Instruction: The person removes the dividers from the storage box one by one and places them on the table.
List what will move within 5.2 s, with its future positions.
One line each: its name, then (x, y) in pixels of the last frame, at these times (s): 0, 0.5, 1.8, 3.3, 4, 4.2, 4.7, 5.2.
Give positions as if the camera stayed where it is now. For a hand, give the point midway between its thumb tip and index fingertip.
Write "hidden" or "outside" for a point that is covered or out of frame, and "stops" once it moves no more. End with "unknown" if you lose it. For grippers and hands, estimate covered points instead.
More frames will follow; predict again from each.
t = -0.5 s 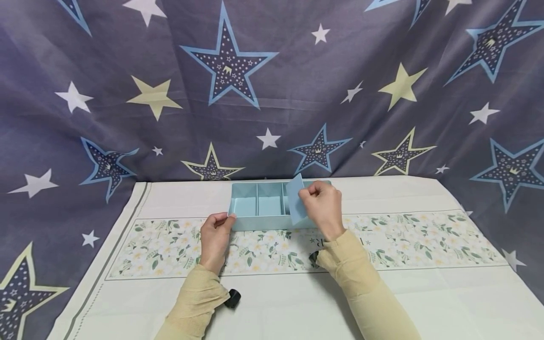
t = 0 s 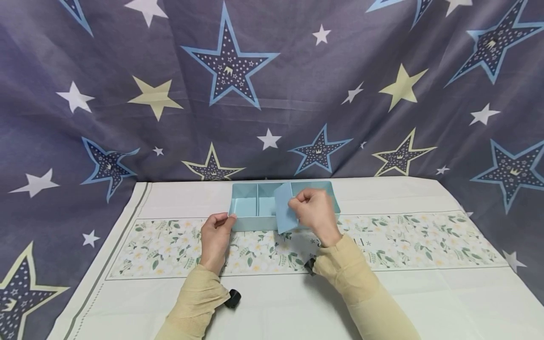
light blue plastic divider: (286, 208) (273, 218) (258, 239) (249, 254) (249, 256) stops
right hand: (286, 204) (275, 215) (260, 234) (250, 252) (252, 254) (253, 255) stops

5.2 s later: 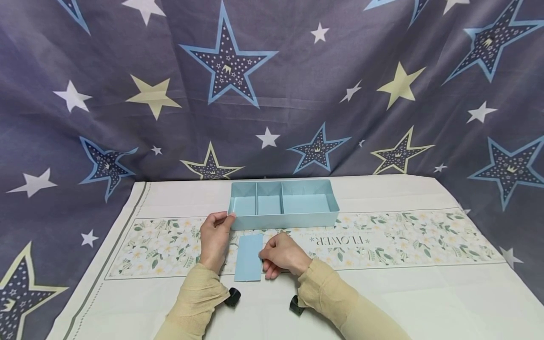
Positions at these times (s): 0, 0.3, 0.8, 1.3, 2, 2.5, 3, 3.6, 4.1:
right hand: (254, 258) (254, 257) (254, 257) (254, 257) (254, 251) (260, 235) (262, 224) (270, 213) (271, 202)

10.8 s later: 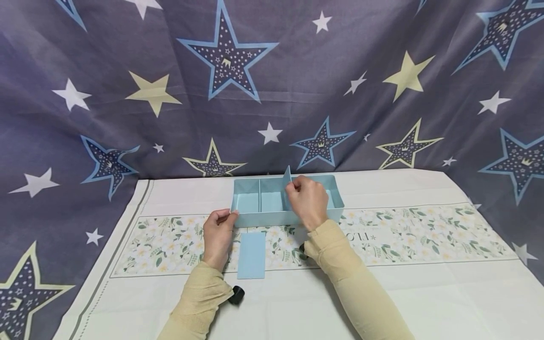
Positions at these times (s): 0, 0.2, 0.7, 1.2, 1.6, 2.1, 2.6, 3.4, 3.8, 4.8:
light blue plastic divider: (286, 188) (286, 187) (287, 184) (287, 184) (286, 186) (284, 190) (282, 197) (277, 212) (278, 221) (284, 230)
right hand: (284, 186) (286, 185) (287, 182) (287, 182) (285, 184) (285, 190) (284, 196) (279, 209) (279, 220) (285, 232)

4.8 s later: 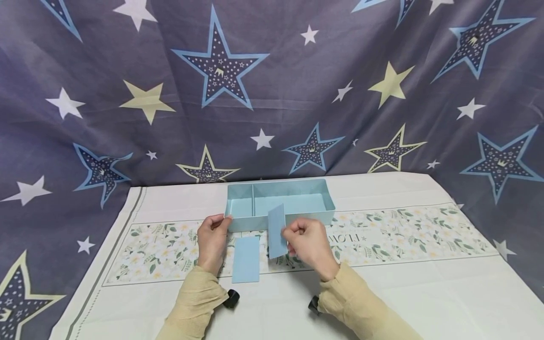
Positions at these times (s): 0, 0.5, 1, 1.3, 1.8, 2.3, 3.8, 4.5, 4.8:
light blue plastic divider: (277, 232) (279, 243) (278, 248) (277, 250) (276, 252) (277, 253) (280, 255) stops
right hand: (278, 235) (280, 244) (280, 248) (279, 249) (277, 252) (277, 253) (284, 254) stops

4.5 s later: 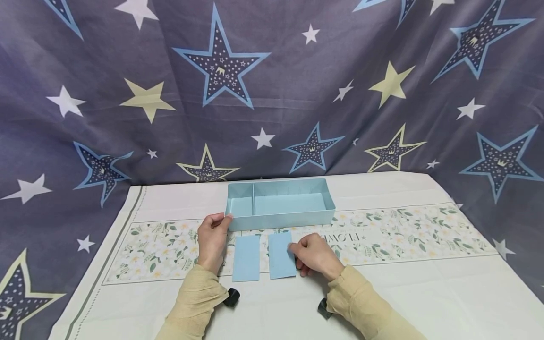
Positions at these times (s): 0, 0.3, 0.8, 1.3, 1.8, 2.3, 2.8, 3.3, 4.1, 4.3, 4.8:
right hand: (286, 252) (286, 251) (286, 250) (284, 248) (280, 246) (277, 244) (273, 238) (267, 226) (260, 217) (258, 215) (252, 207)

